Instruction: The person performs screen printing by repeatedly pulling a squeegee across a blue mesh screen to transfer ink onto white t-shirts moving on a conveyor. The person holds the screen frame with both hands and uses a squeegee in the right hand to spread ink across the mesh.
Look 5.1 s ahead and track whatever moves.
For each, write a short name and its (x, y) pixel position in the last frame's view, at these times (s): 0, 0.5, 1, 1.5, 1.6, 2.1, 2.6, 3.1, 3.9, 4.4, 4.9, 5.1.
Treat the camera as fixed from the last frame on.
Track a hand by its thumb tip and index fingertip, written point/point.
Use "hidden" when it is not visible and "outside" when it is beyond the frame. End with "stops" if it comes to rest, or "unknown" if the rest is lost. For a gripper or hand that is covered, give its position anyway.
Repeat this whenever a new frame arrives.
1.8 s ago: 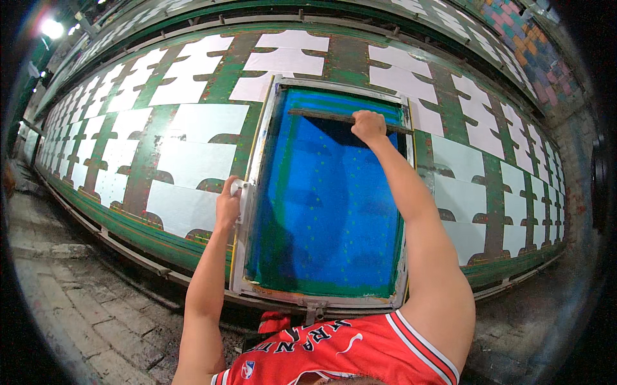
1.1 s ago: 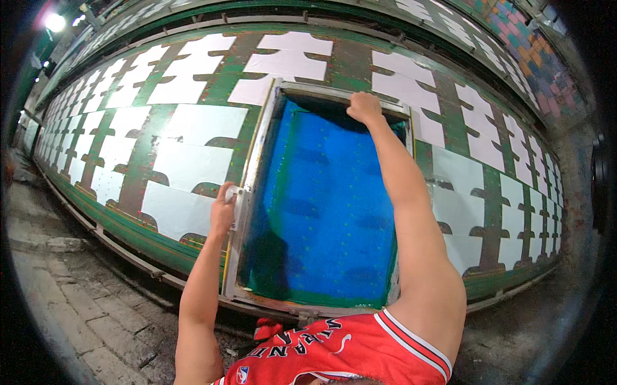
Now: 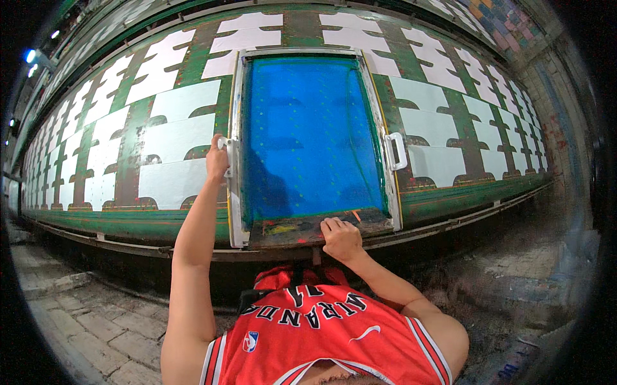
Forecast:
blue mesh printing screen with metal frame: (310, 140) (310, 134) (304, 137) (303, 136) (304, 135) (310, 135) (312, 140) (310, 138) (313, 136) (313, 137) (369, 118) (413, 126)
paint-stained wooden squeegee: (320, 228) (320, 216) (315, 93) (314, 68) (314, 73) (328, 154) (325, 225) (316, 231) stops
left hand: (225, 147)/(221, 136) (224, 147)/(220, 136) (223, 151)/(218, 141) (222, 153)/(218, 145) (223, 153)/(218, 144) (224, 146)/(220, 137) (224, 145)/(220, 134) (222, 144)/(215, 141) (218, 147)/(211, 148) (213, 143)/(207, 144) (248, 115)/(236, 110) (300, 114)/(284, 109)
right hand: (330, 237)/(326, 226) (330, 218)/(329, 213) (324, 88)/(323, 86) (321, 62)/(319, 60) (322, 66)/(319, 63) (339, 151)/(332, 146) (337, 239)/(331, 224) (369, 218)/(372, 197) (399, 160)/(396, 161) (397, 160)/(394, 164) (447, 146)/(444, 150) (475, 151)/(471, 152)

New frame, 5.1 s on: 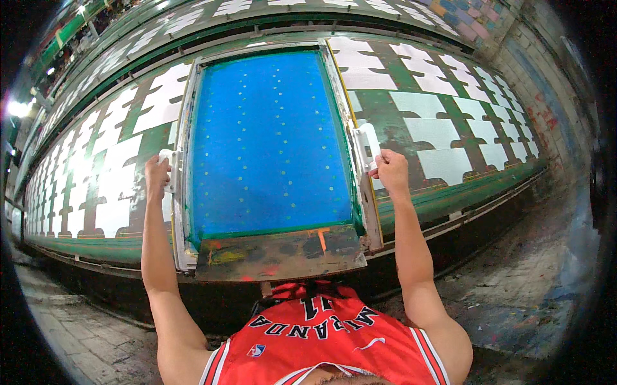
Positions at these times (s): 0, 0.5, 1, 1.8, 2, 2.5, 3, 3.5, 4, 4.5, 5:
blue mesh printing screen with metal frame: (268, 146) (334, 152) (340, 148) (413, 128) (426, 130) (431, 139) (434, 140) (435, 142) stops
paint-stained wooden squeegee: (280, 254) (280, 254) (280, 254) (280, 254) (280, 254) (280, 254) (280, 254) (280, 254) (280, 254) (438, 206) (441, 213)
left hand: (166, 159)/(161, 156) (219, 154)/(216, 156) (230, 146)/(228, 147) (329, 129)/(322, 126) (354, 135)/(347, 132) (363, 147)/(357, 146) (370, 146)/(362, 144) (377, 150)/(367, 149) (381, 151)/(373, 143) (381, 148)/(376, 138) (384, 150)/(378, 139)
right hand: (377, 156)/(373, 159) (425, 170)/(421, 169) (429, 174)/(426, 171) (470, 144)/(468, 143) (474, 145)/(473, 144) (476, 152)/(474, 152) (477, 153)/(475, 153) (477, 155)/(475, 154) (474, 207)/(469, 192) (467, 199)/(464, 194) (469, 206)/(468, 201)

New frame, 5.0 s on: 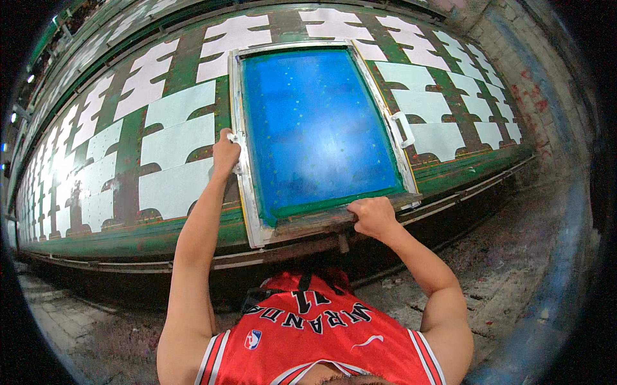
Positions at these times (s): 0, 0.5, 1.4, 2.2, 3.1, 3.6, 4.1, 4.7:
paint-stained wooden squeegee: (343, 218) (332, 172) (300, 55) (306, 102) (338, 213) (336, 176) (311, 60) (312, 71)
right hand: (358, 220)/(357, 213) (342, 170)/(340, 162) (310, 48)/(310, 46) (316, 97)/(315, 94) (351, 215)/(350, 209) (350, 173)/(349, 171) (317, 59)/(314, 56) (320, 68)/(320, 67)

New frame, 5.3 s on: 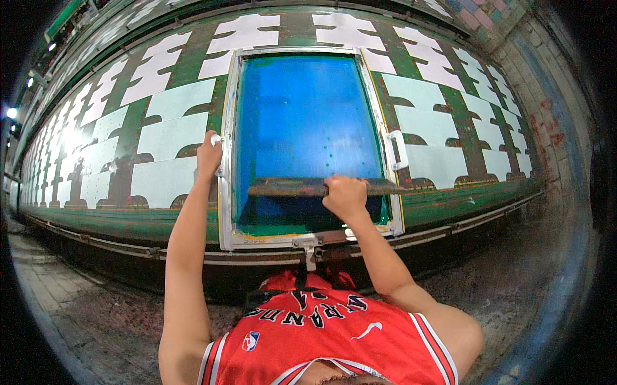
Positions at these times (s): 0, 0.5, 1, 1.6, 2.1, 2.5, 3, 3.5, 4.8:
blue mesh printing screen with metal frame: (308, 140) (307, 139) (305, 138) (311, 139) (313, 132) (385, 121) (444, 139) (440, 142) (483, 140)
paint-stained wooden squeegee: (326, 188) (321, 234) stops
left hand: (218, 143)/(214, 133) (217, 141)/(212, 129) (212, 144)/(204, 133) (211, 144)/(203, 134) (201, 133)/(194, 120) (260, 112)/(250, 99) (356, 121)/(342, 106) (353, 122)/(339, 111) (450, 143)/(442, 132)
right hand: (333, 195)/(330, 188) (331, 248)/(325, 229) (402, 187)/(406, 174) (397, 158)/(394, 158) (400, 158)/(398, 156) (457, 147)/(454, 145) (490, 162)/(487, 160) (487, 163)/(485, 162) (507, 157)/(506, 154)

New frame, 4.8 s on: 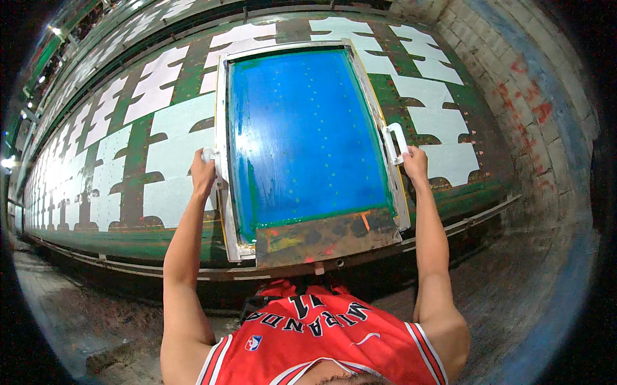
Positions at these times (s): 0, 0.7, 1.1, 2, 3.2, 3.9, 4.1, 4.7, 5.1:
blue mesh printing screen with metal frame: (304, 138) (316, 139) (317, 140) (316, 145) (317, 144) (309, 143) stops
paint-stained wooden squeegee: (328, 239) (328, 239) (328, 239) (336, 226) (337, 204) (312, 79) (309, 69) (313, 69) (324, 126)
left hand: (212, 162)/(206, 150) (219, 161)/(211, 149) (221, 161)/(213, 147) (229, 159)/(221, 142) (227, 161)/(224, 141) (225, 167)/(220, 148) stops
right hand: (402, 153)/(403, 147) (409, 161)/(409, 156) (409, 160)/(408, 155) (360, 244)/(344, 228) (342, 211)/(338, 197) (317, 80)/(317, 78) (312, 69)/(312, 66) (317, 70)/(316, 69) (334, 129)/(327, 124)

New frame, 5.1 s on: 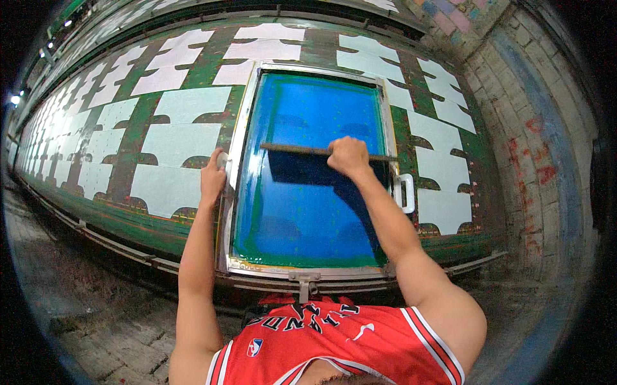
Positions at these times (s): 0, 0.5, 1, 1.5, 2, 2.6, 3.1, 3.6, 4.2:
blue mesh printing screen with metal frame: (311, 167) (317, 167) (316, 169) (325, 174) (372, 182) (404, 208) (405, 205) stops
paint-stained wooden squeegee: (329, 153) (319, 266) (339, 289) stops
left hand: (222, 169)/(221, 149) (220, 164)/(221, 145) (219, 163)/(218, 141) (208, 158)/(211, 134) (241, 147)/(246, 122) (293, 137)/(299, 116) (296, 138)/(302, 116) (312, 125)/(320, 106) (304, 144)/(310, 123)
right hand: (338, 158)/(332, 151) (321, 272)/(320, 259) (360, 264)/(365, 238) (398, 206)/(398, 204) (438, 237)/(444, 224) (449, 272)/(460, 260) (449, 278)/(459, 265) stops

